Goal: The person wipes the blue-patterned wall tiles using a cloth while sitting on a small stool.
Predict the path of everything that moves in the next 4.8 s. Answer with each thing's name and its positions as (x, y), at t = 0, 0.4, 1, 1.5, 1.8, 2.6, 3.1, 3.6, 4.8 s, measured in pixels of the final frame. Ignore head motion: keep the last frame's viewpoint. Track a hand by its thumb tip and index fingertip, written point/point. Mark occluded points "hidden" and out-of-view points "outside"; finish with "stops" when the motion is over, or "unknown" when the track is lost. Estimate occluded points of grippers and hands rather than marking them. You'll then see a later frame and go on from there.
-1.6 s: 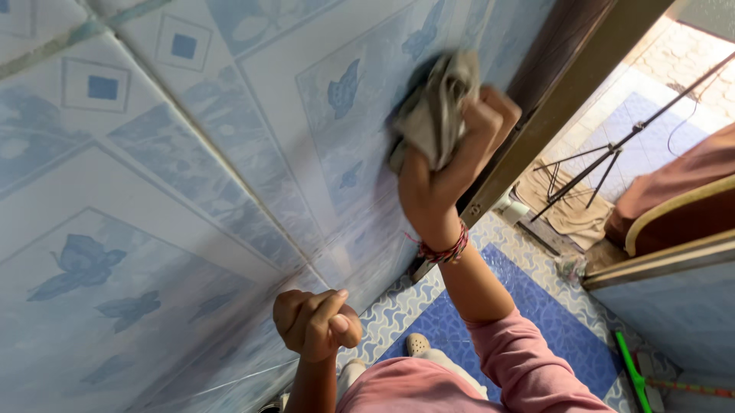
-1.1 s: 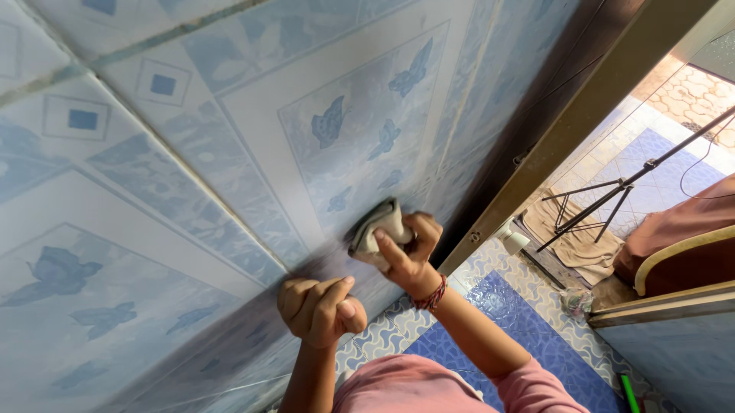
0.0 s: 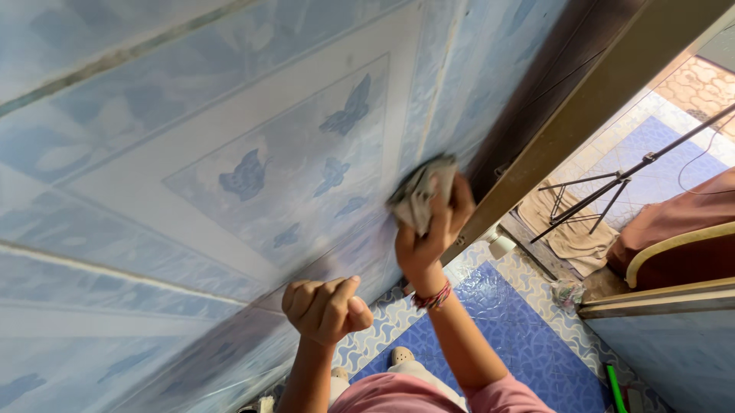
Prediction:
grey folded cloth: (420, 195) (420, 177) (501, 41) (487, 138) (528, 82) (438, 210) (406, 236) (406, 236) (451, 211)
left hand: (347, 292)/(350, 277) (362, 289)/(364, 272) (357, 290)/(360, 270) (361, 291)/(362, 274) (361, 294)/(364, 277) (370, 291)/(370, 275) (374, 294)/(375, 282) (366, 293)/(368, 281) (373, 296)/(370, 280)
right hand: (417, 205)/(438, 177) (424, 183)/(438, 156) (501, 69)/outside (476, 158)/(514, 125) (519, 103)/(584, 60) (427, 215)/(445, 206) (393, 241)/(415, 233) (391, 246)/(417, 237) (445, 215)/(463, 203)

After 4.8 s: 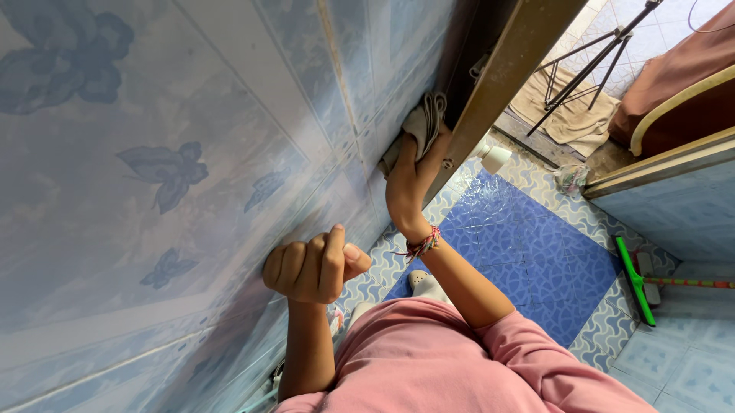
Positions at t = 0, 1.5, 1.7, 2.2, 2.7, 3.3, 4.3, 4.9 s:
grey folded cloth: (418, 130) (382, 141) (385, 151) (402, 177) (388, 187) (427, 165) (421, 169) (381, 220)
left hand: (338, 242)/(332, 226) (343, 226)/(337, 216) (340, 227)/(334, 217) (342, 235)/(339, 227) (382, 233)/(380, 228) (397, 228)/(393, 221) (392, 231)/(391, 227) (383, 280)/(383, 272)
right hand: (412, 136)/(428, 117) (374, 161)/(396, 140) (372, 169)/(394, 154) (394, 183)/(408, 176) (382, 197)/(395, 187) (425, 170)/(435, 163) (418, 175)/(430, 166) (375, 228)/(392, 215)

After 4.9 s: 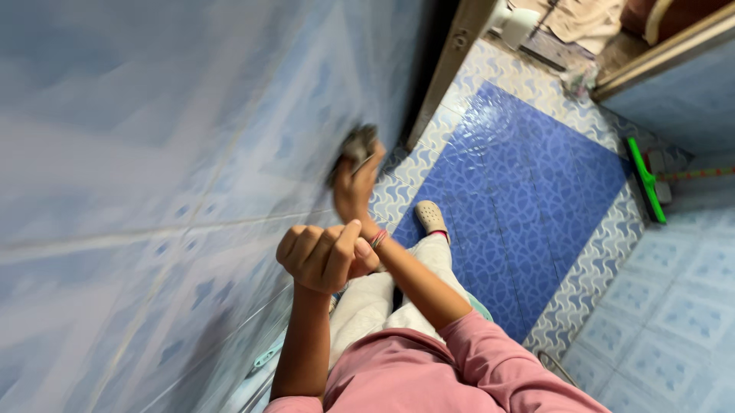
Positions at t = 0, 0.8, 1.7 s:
grey folded cloth: (356, 149) (215, 284) (243, 295)
left hand: (349, 233)/(349, 223) outside/(144, 387) outside/(152, 400)
right hand: (351, 159)/(368, 141) (223, 295)/(208, 279) (245, 288)/(226, 311)

